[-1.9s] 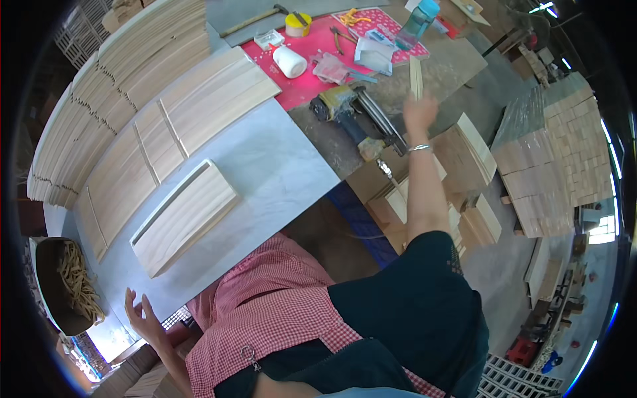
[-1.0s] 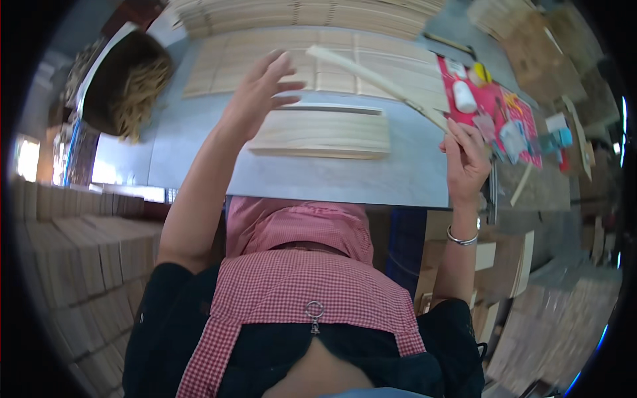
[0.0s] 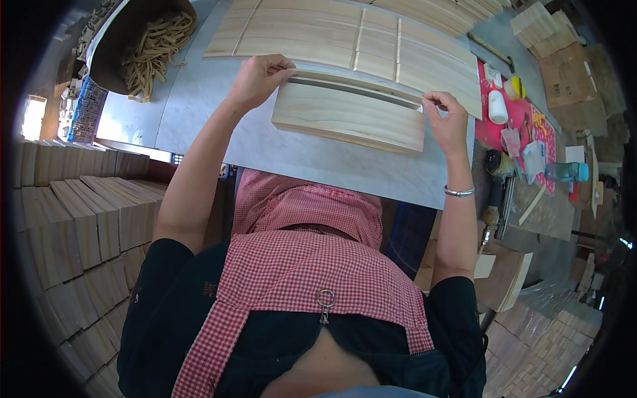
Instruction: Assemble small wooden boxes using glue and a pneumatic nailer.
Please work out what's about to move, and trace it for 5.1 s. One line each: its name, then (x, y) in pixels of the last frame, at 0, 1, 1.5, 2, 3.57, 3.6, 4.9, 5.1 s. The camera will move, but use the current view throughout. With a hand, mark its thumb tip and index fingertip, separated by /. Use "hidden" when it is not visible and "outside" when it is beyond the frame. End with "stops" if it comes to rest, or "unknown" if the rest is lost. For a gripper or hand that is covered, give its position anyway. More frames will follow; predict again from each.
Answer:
wooden box with base panel: (348, 117) (348, 117) (348, 117) (348, 117) (339, 108) (340, 107) (340, 109) (336, 106)
left hand: (288, 74)/(290, 71) (285, 68)/(286, 64) (285, 73)/(285, 72) (275, 78)/(277, 78) (378, 148)/(388, 119) (378, 149)/(387, 120) (383, 150)/(380, 126) (376, 149)/(376, 124)
right hand: (427, 103)/(425, 98) (426, 102)/(423, 96) (422, 101)/(421, 96) (427, 112)/(427, 108) (414, 129)/(415, 123) (415, 130)/(415, 123) (410, 162)/(413, 151) (414, 147)/(422, 129)

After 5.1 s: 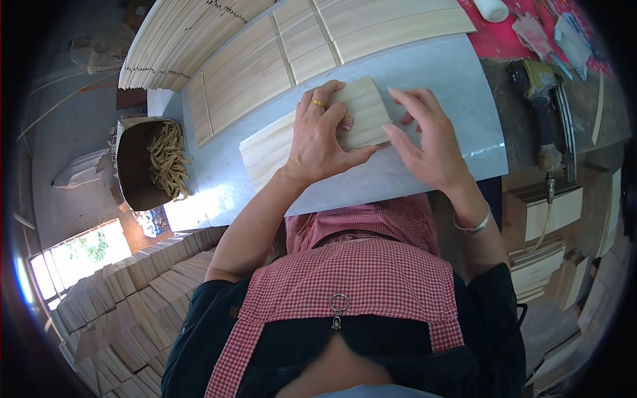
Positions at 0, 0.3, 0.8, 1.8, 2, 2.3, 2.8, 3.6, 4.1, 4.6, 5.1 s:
wooden box with base panel: (291, 141) (292, 145) (293, 142) (301, 140) (305, 142) (313, 138) (324, 131) stops
thin wooden strip: (291, 116) (291, 117) (293, 116) (297, 116) (299, 116) (304, 111) (311, 106) stops
yellow pneumatic nailer: (541, 99) (541, 99) (541, 99) (541, 99) (543, 92) (550, 87) (487, 136) (454, 113) (447, 101) (426, 55) (417, 31)
left hand: (364, 149)/(342, 129) (365, 148)/(344, 129) (369, 146)/(346, 127) (374, 142)/(350, 124) (376, 140)/(354, 122) (381, 131)/(359, 115) (387, 127)/(368, 96) (388, 129)/(370, 101) (388, 133)/(371, 103) (390, 131)/(372, 100) (390, 139)/(369, 98)
right hand: (396, 129)/(392, 103) (385, 116)/(377, 88) (410, 160)/(398, 135) (425, 141)/(427, 141) (540, 116)/(554, 97) (548, 112)/(561, 98) (470, 168)/(486, 165) (435, 154)/(453, 158) (432, 140)/(451, 150) (413, 91)/(440, 91) (415, 69)/(444, 70)

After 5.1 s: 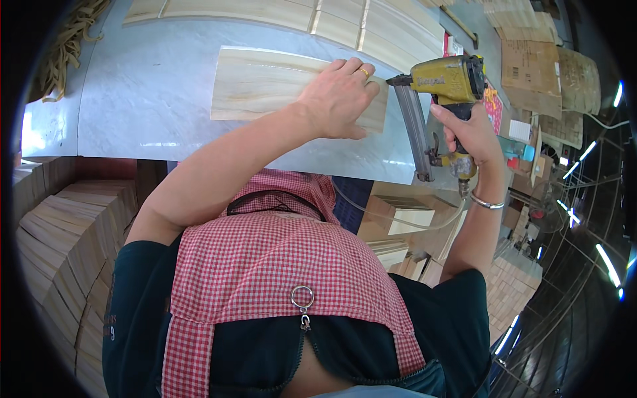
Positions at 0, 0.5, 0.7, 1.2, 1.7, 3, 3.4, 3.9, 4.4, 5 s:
wooden box with base panel: (295, 88) (319, 94) (336, 91) (340, 93) (318, 89) (284, 103) (279, 104) (305, 92) (303, 93) (351, 94)
thin wooden strip: (304, 63) (326, 66) (341, 62) (347, 66) (329, 63) (299, 64) (294, 60) (296, 57) (289, 55) (353, 67)
yellow pneumatic nailer: (445, 90) (436, 139) (420, 146) (407, 148) (400, 143) (317, 97) (318, 86) (347, 60) (337, 39) (423, 74)
left hand: (360, 128)/(366, 90) (250, 102)/(265, 46) (265, 105)/(282, 45) (272, 99)/(291, 44) (262, 113)/(284, 44) (267, 114)/(286, 37) (265, 112)/(281, 35) (278, 60)/(261, 60) (275, 64)/(258, 61) (329, 107)/(335, 56)
right hand: (435, 109)/(442, 118) (424, 156)/(430, 157) (408, 166)/(413, 167) (390, 167)/(395, 174) (383, 165)/(390, 168) (318, 133)/(331, 122) (322, 128)/(334, 111) (346, 96)/(360, 92) (339, 77)/(354, 75) (412, 101)/(419, 101)

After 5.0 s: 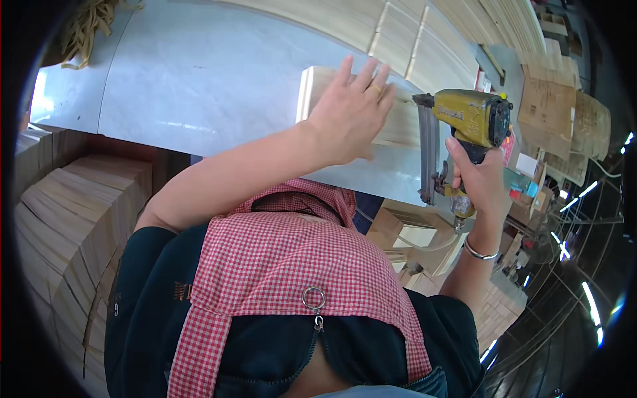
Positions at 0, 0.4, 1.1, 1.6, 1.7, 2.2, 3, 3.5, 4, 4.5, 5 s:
wooden box with base panel: (393, 121) (392, 121) (384, 120) (299, 25) (279, 27) (277, 19) hidden hidden hidden hidden hidden
yellow pneumatic nailer: (465, 121) (460, 119) (482, 130) (460, 173) (457, 170) (465, 180) stops
left hand: (369, 129)/(386, 82) (365, 136)/(387, 89) (362, 136)/(390, 92) (254, 41)/(264, 34) (233, 44)/(235, 32) (251, 103)/(257, 89) (374, 115)/(389, 106) (377, 166)/(389, 154) unknown
right hand: (449, 142)/(453, 141) (445, 139)/(449, 138) (469, 144)/(473, 146) (452, 184)/(468, 180) (452, 183)/(467, 180) (373, 130)/(386, 117) (358, 97)/(362, 89) (369, 115)/(369, 108) (428, 100)/(438, 88) (431, 109)/(436, 94) (454, 121)/(458, 114)

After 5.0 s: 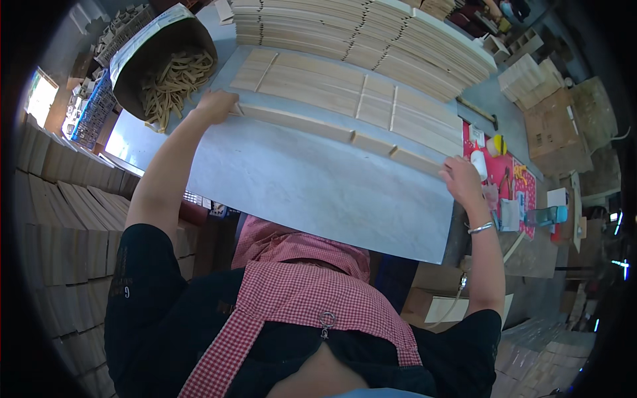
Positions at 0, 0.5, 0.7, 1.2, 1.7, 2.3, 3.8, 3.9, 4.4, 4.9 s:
grooved folding wooden frame board: (343, 134) (391, 152) (351, 187) (337, 189) (339, 189) (338, 190) (343, 188) (344, 189) (349, 188) (342, 191)
tan rubber band: hidden hidden hidden hidden hidden hidden (288, 157) (287, 158) (304, 183) (338, 212)
left hand: (232, 105)/(239, 97) (287, 165)/(295, 156) (285, 168)/(302, 157) (300, 152)/(297, 147) (293, 192)/(295, 158) (293, 203)/(301, 154) (287, 204)/(294, 151) (287, 205)/(294, 153) (290, 198)/(295, 151) (280, 200)/(287, 152)
right hand: (447, 175)/(449, 168) (418, 209)/(418, 194) (372, 218)/(373, 211) (332, 211)/(341, 208) (335, 211)/(343, 209) (304, 209)/(286, 196) (299, 151)/(301, 148) (296, 157)/(297, 154) (272, 217)/(281, 217) (416, 217)/(423, 196)

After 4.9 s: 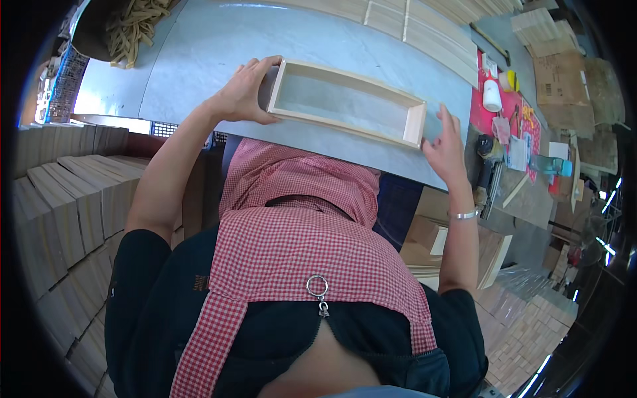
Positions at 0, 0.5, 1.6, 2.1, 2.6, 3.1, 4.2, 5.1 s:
grooved folding wooden frame board: (346, 104) (345, 101) (344, 75) (339, 75) stops
tan rubber band: (343, 127) (346, 121) (344, 93) hidden hidden hidden hidden hidden
white glue bottle with red nozzle: (491, 95) (491, 95) (491, 95) (489, 92) (403, 79) (340, 84) (378, 59) (462, 105)
left hand: (274, 118)/(279, 62) (282, 110)/(282, 63) (268, 85)/(270, 50) (275, 113)/(278, 72) (352, 146)/(362, 117) (353, 147)/(354, 120) (351, 147)/(351, 122) (346, 146)/(342, 127)
right hand: (430, 137)/(438, 114) (417, 128)/(422, 108) (446, 84)/(446, 71) (484, 92)/(492, 101) (417, 86)/(427, 72) (345, 94)/(364, 62) (376, 62)/(401, 46) (461, 106)/(480, 103)

